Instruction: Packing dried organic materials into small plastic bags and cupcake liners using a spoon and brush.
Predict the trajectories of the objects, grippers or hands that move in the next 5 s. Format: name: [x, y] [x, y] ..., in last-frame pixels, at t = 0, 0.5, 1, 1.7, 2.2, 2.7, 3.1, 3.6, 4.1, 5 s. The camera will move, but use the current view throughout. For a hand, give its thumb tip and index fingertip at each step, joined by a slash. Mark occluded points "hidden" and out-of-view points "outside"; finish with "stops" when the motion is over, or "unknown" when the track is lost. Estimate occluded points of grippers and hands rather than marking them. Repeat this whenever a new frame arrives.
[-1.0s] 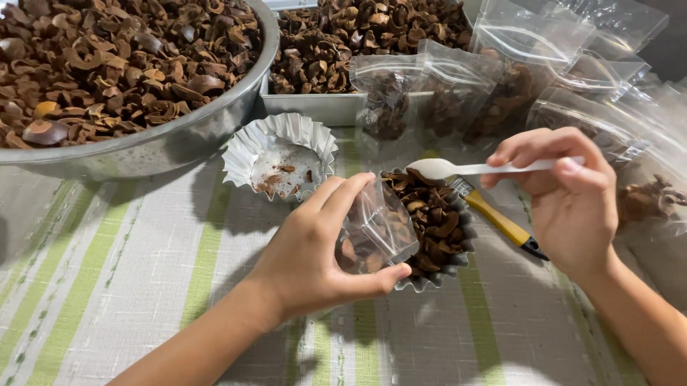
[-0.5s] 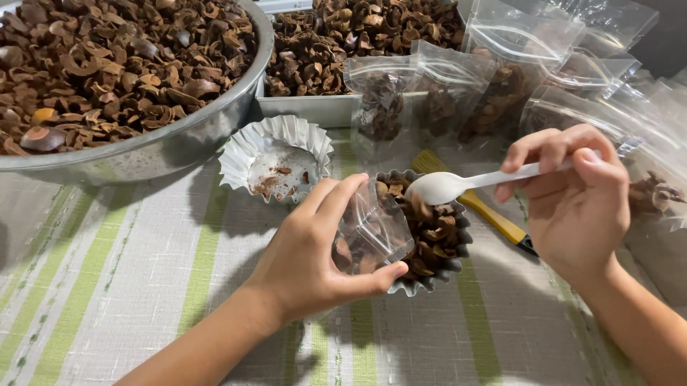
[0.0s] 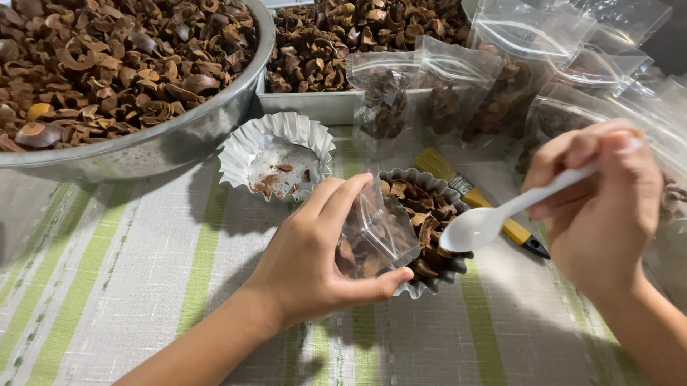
white plastic spoon: [515, 205] [482, 196] [523, 181] [481, 190] [494, 198] [489, 195] [439, 217] [493, 203] [482, 192] [479, 190]
small clear zip bag of dried shells: [377, 231] [376, 233] [378, 234] [378, 232] [377, 232] [376, 233] [372, 232] [343, 230] [364, 235] [367, 232]
left hand: [405, 277]/[372, 180] [404, 282]/[374, 182] [405, 283]/[375, 183] [405, 280]/[374, 183] [404, 280]/[374, 182] [402, 280]/[373, 181] [402, 273]/[370, 183] [373, 234]/[362, 206] [394, 278]/[374, 190] [395, 276]/[373, 188]
right hand: [606, 136]/[574, 163] [546, 136]/[522, 154] [670, 151]/[612, 148] [552, 132]/[519, 150] [597, 143]/[549, 155] [598, 142]/[548, 153] [537, 225]/[483, 224] [582, 173]/[546, 178] [560, 162]/[532, 171] [552, 149]/[527, 159]

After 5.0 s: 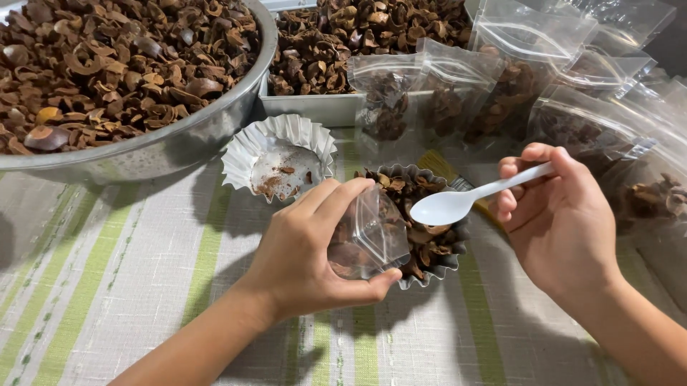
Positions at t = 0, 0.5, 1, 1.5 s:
white plastic spoon: [481, 192] [527, 183] [495, 187] [486, 177]
right hand: [555, 150]/[530, 160] [625, 199]/[568, 183] [571, 191]/[527, 185] [560, 158]/[529, 161]

